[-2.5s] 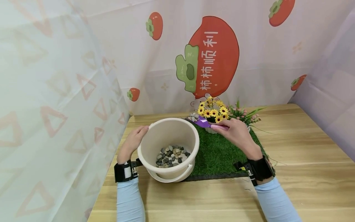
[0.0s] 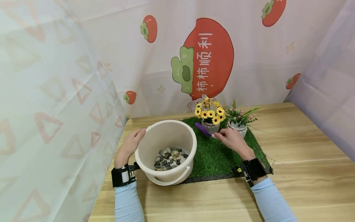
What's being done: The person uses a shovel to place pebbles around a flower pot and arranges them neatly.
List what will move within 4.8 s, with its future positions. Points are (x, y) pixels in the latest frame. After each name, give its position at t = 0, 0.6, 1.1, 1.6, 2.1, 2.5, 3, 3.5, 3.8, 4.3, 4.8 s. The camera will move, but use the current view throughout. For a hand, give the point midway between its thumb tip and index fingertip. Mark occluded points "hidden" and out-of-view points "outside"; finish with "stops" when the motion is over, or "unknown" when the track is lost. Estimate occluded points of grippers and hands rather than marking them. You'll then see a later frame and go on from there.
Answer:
purple shovel with pink handle: (207, 133) (214, 135) (221, 136) (223, 141) (225, 143) (231, 144) (226, 144) (221, 137) (217, 126) (208, 119) (187, 117)
right hand: (214, 137) (222, 139) (227, 138) (230, 137) (232, 131) (234, 124) (217, 127) (211, 120) (204, 110) (195, 101) (174, 97)

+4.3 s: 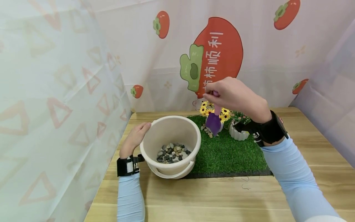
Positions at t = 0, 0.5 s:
purple shovel with pink handle: (216, 117) (196, 113)
right hand: (204, 99) (184, 93)

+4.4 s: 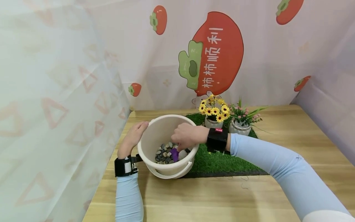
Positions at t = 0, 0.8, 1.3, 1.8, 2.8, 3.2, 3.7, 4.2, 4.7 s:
purple shovel with pink handle: (176, 152) (176, 151) (173, 152) (170, 144) (172, 137) (180, 131) (192, 126) (207, 121) (216, 121)
scoop of small pebbles: hidden hidden hidden (156, 149) (156, 136) (165, 130) (177, 125) (191, 119) (202, 118)
right hand: (177, 147) (178, 146) (175, 146) (175, 141) (179, 139) (186, 135) (199, 131) (216, 126) (223, 126)

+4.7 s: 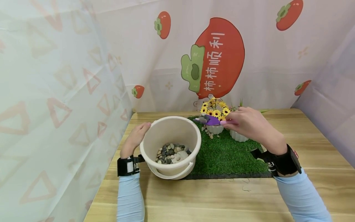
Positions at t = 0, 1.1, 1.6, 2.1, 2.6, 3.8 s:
purple shovel with pink handle: (218, 122) (223, 133) (229, 132) (231, 134) (232, 137) (239, 137)
scoop of small pebbles: (204, 119) (209, 127) (216, 127) (218, 130) (223, 133) (219, 136)
right hand: (224, 128) (229, 139) (233, 137) (234, 138) (235, 140) (242, 141)

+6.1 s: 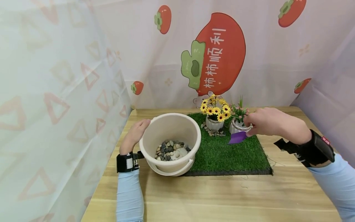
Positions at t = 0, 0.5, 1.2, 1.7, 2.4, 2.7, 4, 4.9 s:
purple shovel with pink handle: (244, 135) (234, 133) (216, 120) (195, 123) (183, 135) (185, 135) (178, 137) (178, 136)
right hand: (248, 135) (237, 128) (221, 116) (197, 118) (180, 129) (181, 128) (175, 126) (174, 126)

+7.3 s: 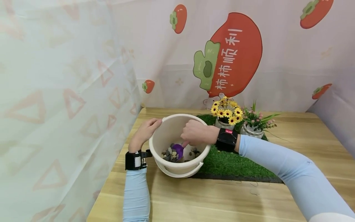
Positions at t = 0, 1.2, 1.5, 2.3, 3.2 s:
purple shovel with pink handle: (181, 147) (181, 137) (184, 132) (203, 123) (227, 122)
scoop of small pebbles: (172, 152) (166, 142) (167, 135) (183, 124) (207, 119)
right hand: (184, 144) (190, 133) (193, 130) (215, 122) (240, 127)

